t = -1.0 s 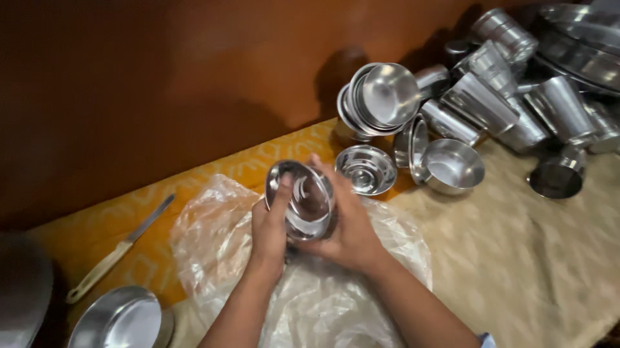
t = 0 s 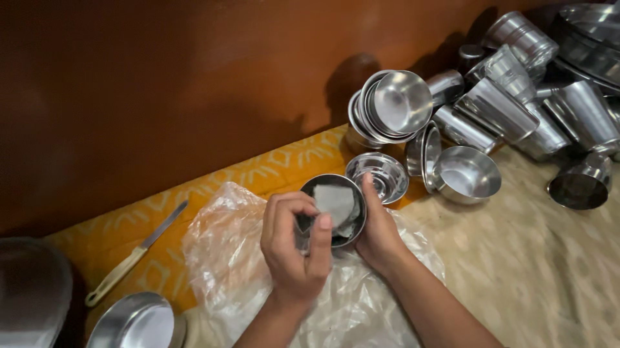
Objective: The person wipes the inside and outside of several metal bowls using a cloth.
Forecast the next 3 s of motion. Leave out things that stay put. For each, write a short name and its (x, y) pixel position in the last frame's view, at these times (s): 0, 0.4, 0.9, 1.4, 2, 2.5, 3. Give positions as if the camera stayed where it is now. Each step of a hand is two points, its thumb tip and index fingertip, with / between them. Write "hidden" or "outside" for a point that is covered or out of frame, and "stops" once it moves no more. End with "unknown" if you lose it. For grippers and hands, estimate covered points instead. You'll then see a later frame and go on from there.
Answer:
small steel bowl: (332, 210) (329, 206) (336, 209) (333, 211) (327, 204) (326, 201) (324, 221)
gray cloth: (335, 208) (328, 205) (347, 224) (337, 222) (331, 208) (332, 219) (297, 207)
left hand: (327, 212)/(313, 209) (363, 226)/(341, 195) (384, 255)/(354, 212) (392, 259)/(336, 227) (385, 247)/(330, 189) (355, 226)/(343, 211) (276, 177)/(295, 183)
right hand: (371, 177)/(330, 187) (366, 178)/(334, 189) (369, 181)/(343, 199) (359, 179)/(335, 193) (353, 184)/(336, 193) (346, 187)/(328, 198) (298, 257)/(328, 184)

